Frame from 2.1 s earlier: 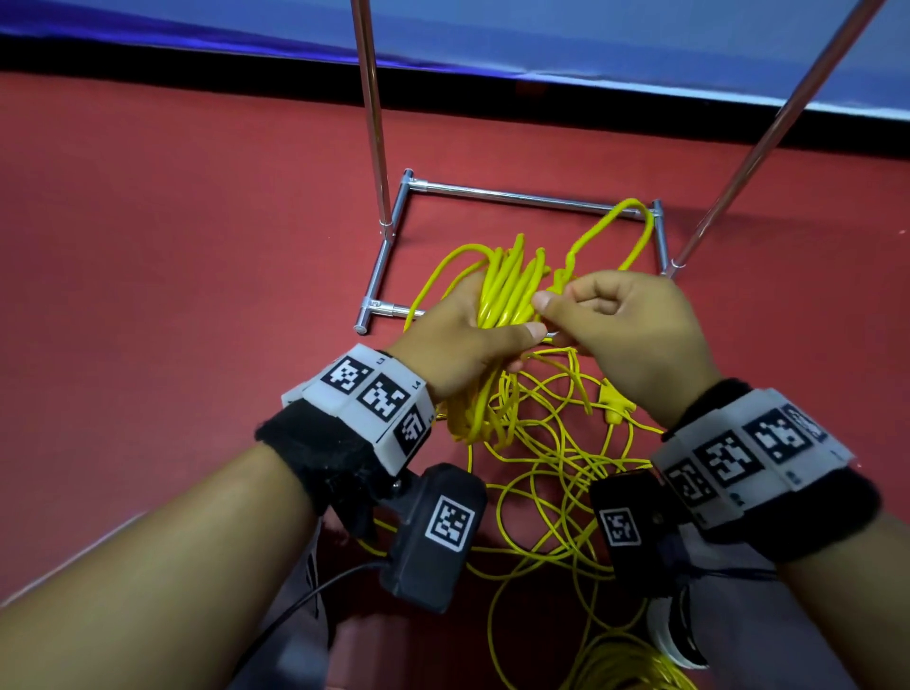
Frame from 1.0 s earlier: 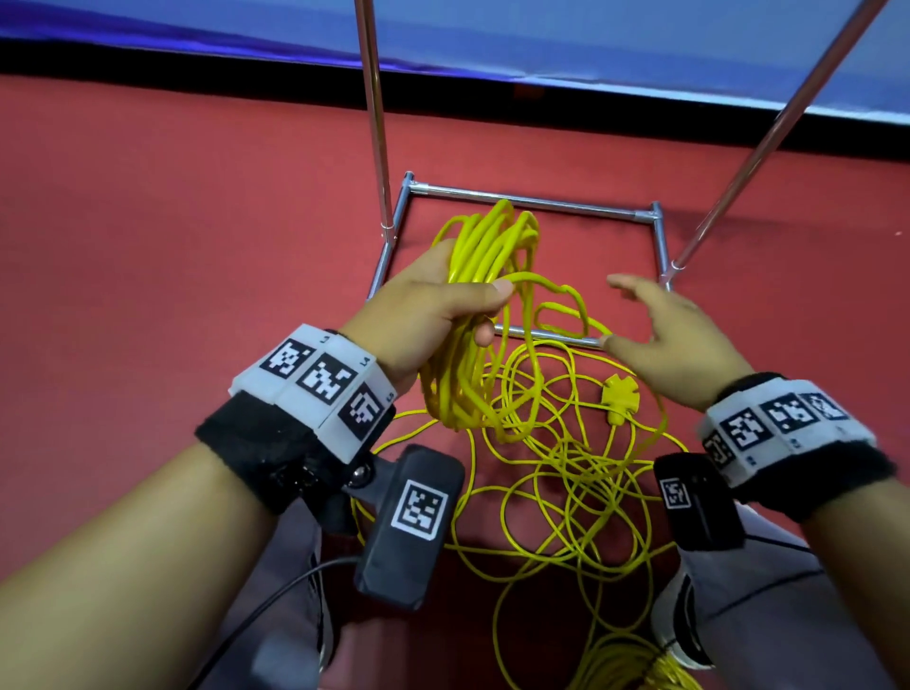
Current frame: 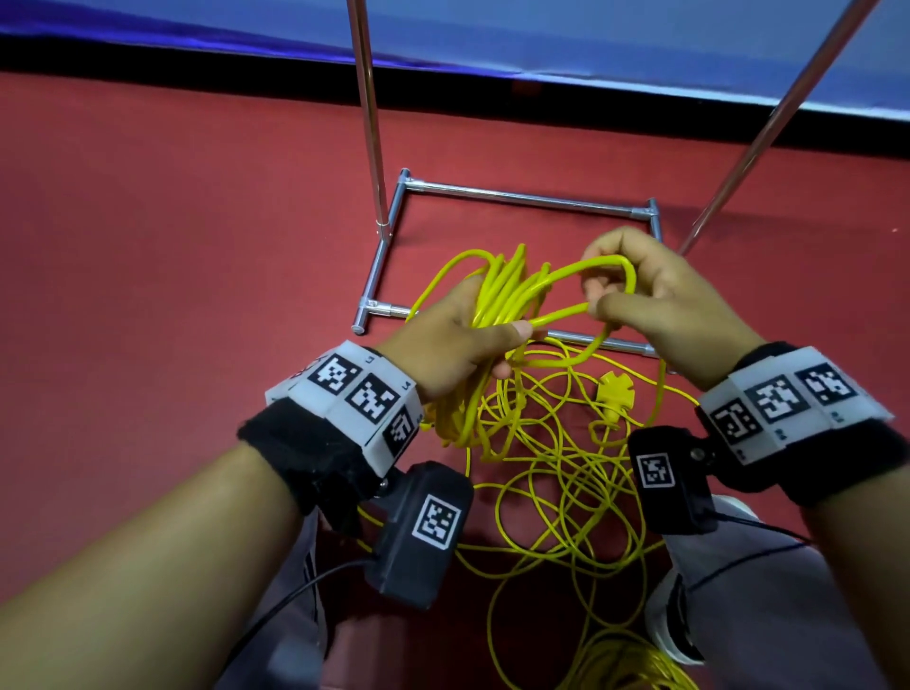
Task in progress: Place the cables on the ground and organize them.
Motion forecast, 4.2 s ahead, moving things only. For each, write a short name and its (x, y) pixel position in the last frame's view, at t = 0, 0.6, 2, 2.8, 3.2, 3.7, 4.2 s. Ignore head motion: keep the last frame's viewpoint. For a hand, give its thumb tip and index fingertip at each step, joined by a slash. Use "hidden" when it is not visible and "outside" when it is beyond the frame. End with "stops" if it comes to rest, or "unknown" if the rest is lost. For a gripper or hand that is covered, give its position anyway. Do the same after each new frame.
long yellow cable: (495, 316) (470, 304) (490, 316) (478, 331) (468, 338) (485, 351) (478, 363)
left hand: (527, 324)/(523, 304) (497, 308)/(494, 280) (521, 332)/(512, 316) (503, 295)/(505, 277) (497, 310)/(502, 283) (518, 320)/(523, 306) (516, 337)/(528, 317)
right hand: (590, 305)/(581, 278) (617, 290)/(608, 286) (591, 296)/(585, 296) (600, 318)/(572, 350) (614, 268)/(618, 271) (607, 277)/(589, 290) (598, 277)/(604, 279)

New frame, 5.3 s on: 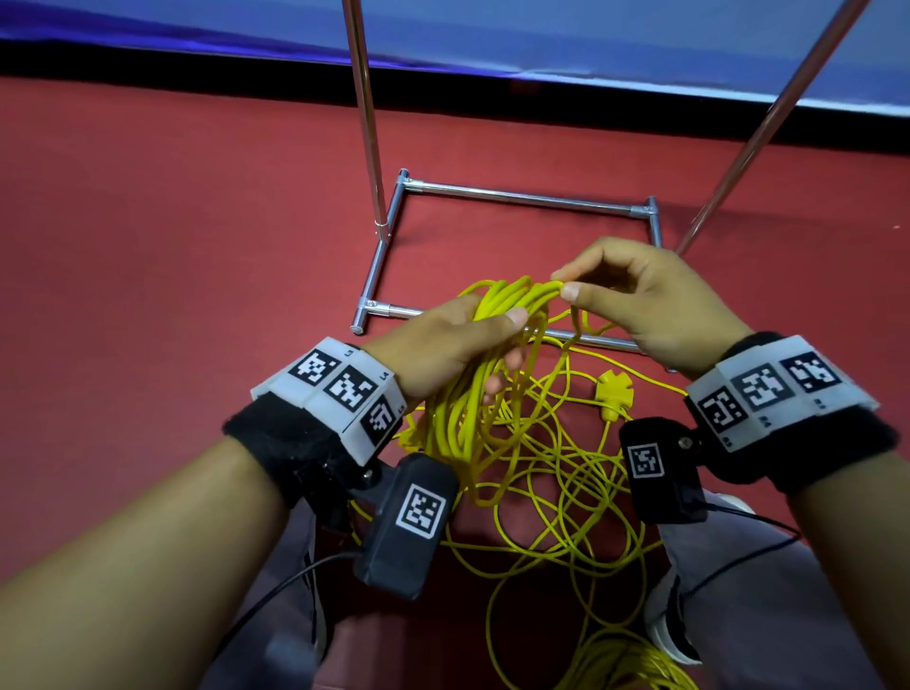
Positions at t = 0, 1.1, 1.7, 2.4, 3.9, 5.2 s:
long yellow cable: (476, 370) (450, 335) (437, 336) (397, 310) (436, 275) (434, 280)
left hand: (534, 315)/(523, 342) (489, 265)/(490, 277) (479, 254)/(488, 262) (421, 227)/(417, 245) (463, 266)/(438, 261) (458, 277)/(446, 254)
right hand: (558, 289)/(556, 282) (564, 317)/(552, 310) (561, 295)/(561, 290) (573, 327)/(584, 341) (546, 351)/(529, 341) (571, 293)/(548, 292)

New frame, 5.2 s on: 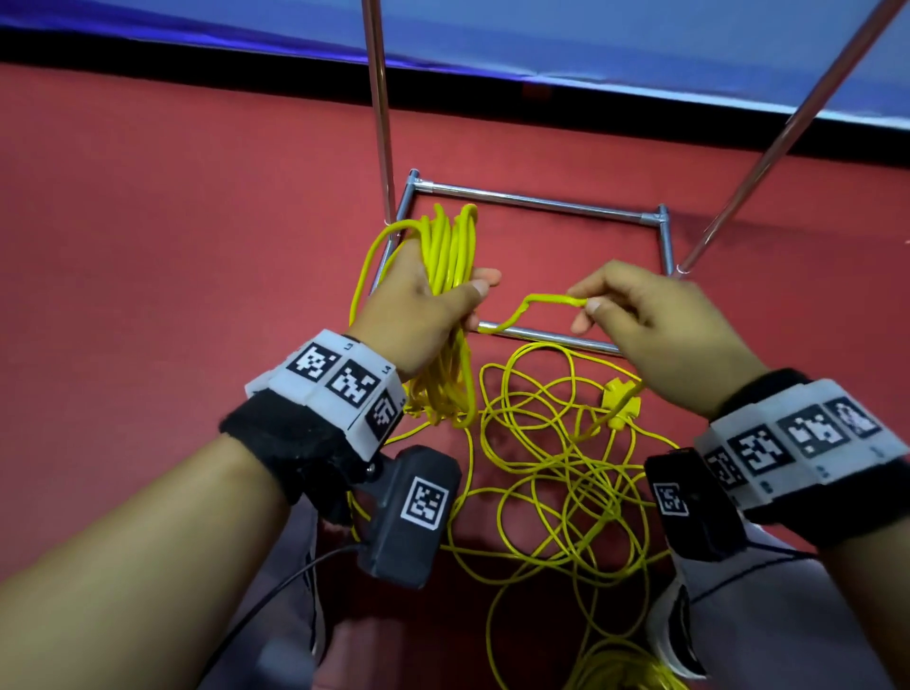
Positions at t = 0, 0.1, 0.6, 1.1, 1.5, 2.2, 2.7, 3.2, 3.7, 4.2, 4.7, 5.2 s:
long yellow cable: (451, 285) (453, 288) (491, 312) (444, 272) (447, 282) (467, 300) (465, 328) (468, 340) (477, 353) (461, 346) (464, 332) (416, 298)
left hand: (475, 283)/(463, 259) (481, 286)/(469, 259) (532, 314)/(511, 287) (474, 259)/(462, 248) (479, 279)/(463, 265) (504, 300)/(491, 281) (493, 276)/(486, 276) (500, 291)/(503, 275) (536, 317)/(506, 301) (509, 286)/(490, 300) (514, 271)/(493, 288) (464, 218)/(438, 244)
right hand: (589, 302)/(567, 301) (572, 317)/(547, 321) (550, 299)/(541, 295) (565, 346)/(562, 343) (612, 289)/(587, 276) (527, 344)/(551, 306) (578, 311)/(566, 318) (539, 284)/(516, 286) (573, 235)/(547, 234) (549, 345)/(544, 335) (583, 282)/(566, 296) (609, 326)/(606, 324)

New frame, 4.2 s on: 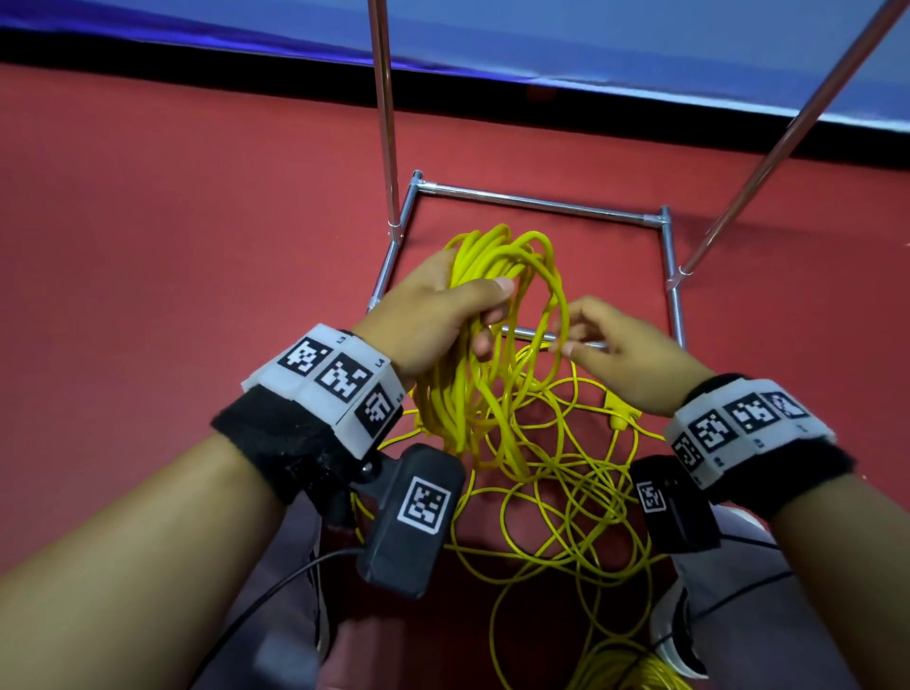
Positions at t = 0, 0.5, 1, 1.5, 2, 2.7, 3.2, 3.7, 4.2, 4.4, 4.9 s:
long yellow cable: (469, 344) (472, 330) (425, 297) (439, 317) (494, 372) (452, 338) (444, 329) (444, 339) (457, 351) (453, 346) (446, 367)
left hand: (518, 285)/(500, 299) (524, 270)/(502, 287) (475, 218)/(449, 243) (479, 248)/(458, 261) (545, 340)/(528, 338) (499, 294)/(482, 291) (490, 280)/(478, 278) (500, 302)/(484, 286) (521, 330)/(508, 305) (495, 299)/(484, 315) (516, 339)/(496, 317)
right hand: (555, 344)/(550, 334) (589, 282)/(573, 296) (614, 326)/(612, 324) (614, 301)/(610, 331) (589, 255)/(585, 282) (584, 311)/(585, 342) (603, 352)/(590, 351) (600, 378)/(587, 371) (586, 348)/(588, 341) (608, 356)/(585, 335) (589, 309)/(561, 305)

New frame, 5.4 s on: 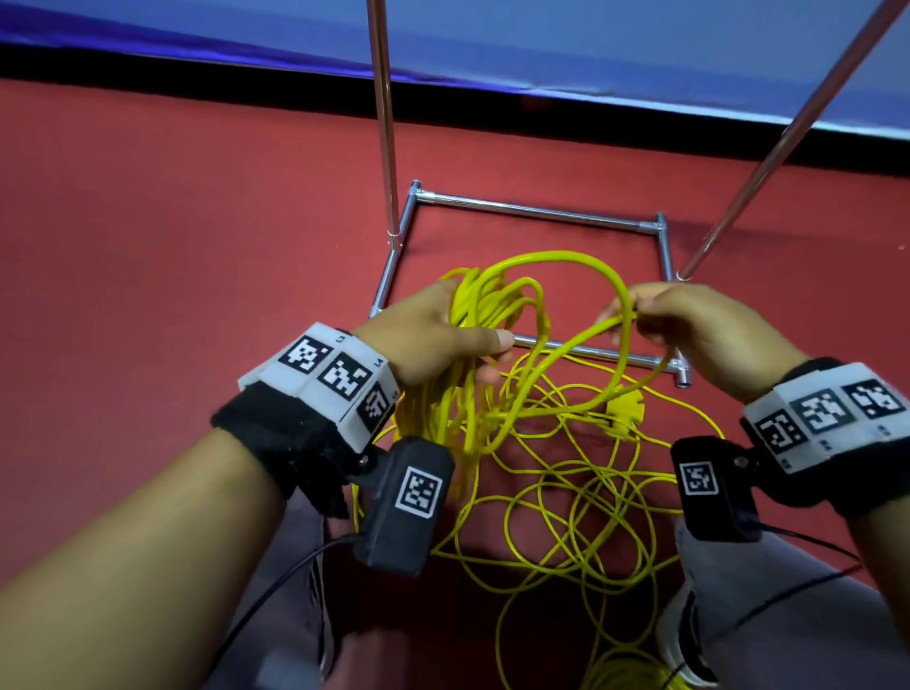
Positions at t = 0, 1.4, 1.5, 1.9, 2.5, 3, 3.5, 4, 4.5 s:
long yellow cable: (458, 373) (461, 380) (468, 383) (472, 381) (462, 375) (472, 357) (426, 322) (420, 311) (499, 337)
left hand: (513, 339)/(505, 332) (526, 354)/(504, 337) (557, 354)/(510, 342) (524, 367)/(519, 346) (508, 348)/(507, 327) (542, 297)/(520, 314) (470, 240)/(464, 270) (452, 234)/(444, 250) (529, 282)/(537, 280)
right hand: (626, 302)/(594, 328) (591, 298)/(612, 335) (579, 307)/(580, 339) (588, 326)/(555, 334) (578, 300)/(555, 300) (562, 305)/(577, 325) (618, 274)/(626, 290) (598, 316)/(594, 309) (600, 323)/(583, 308)

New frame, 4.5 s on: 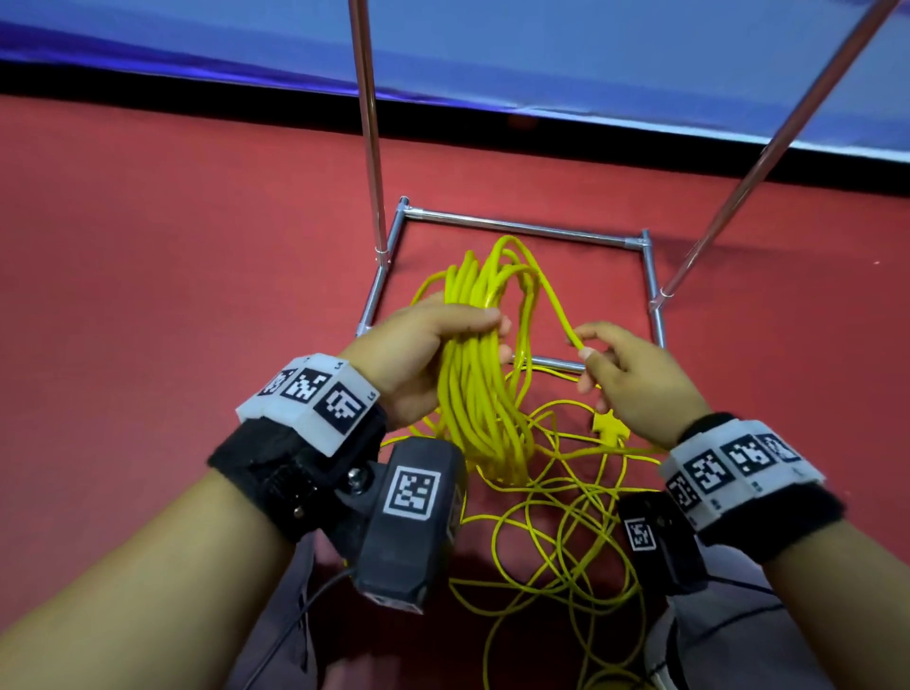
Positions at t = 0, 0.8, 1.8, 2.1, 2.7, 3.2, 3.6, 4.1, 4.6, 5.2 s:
long yellow cable: (478, 364) (455, 344) (489, 366) (477, 355) (405, 351) (440, 359) (419, 341) (427, 358) (408, 341) (436, 388)
left hand: (504, 314)/(512, 312) (482, 252)/(484, 265) (528, 389)/(518, 342) (515, 374)/(493, 340) (466, 329)/(442, 286) (497, 330)/(470, 312) (473, 310)/(450, 291) (482, 329)/(454, 312) (460, 307)/(448, 278) (486, 366)/(470, 352)
right hand: (579, 347)/(562, 332) (586, 384)/(581, 390) (544, 400)/(546, 390) (577, 389)/(575, 332) (690, 370)/(671, 369) (518, 406)/(501, 392) (552, 399)/(535, 423) (560, 394)/(521, 357) (527, 474)/(520, 459) (509, 397)/(515, 389)

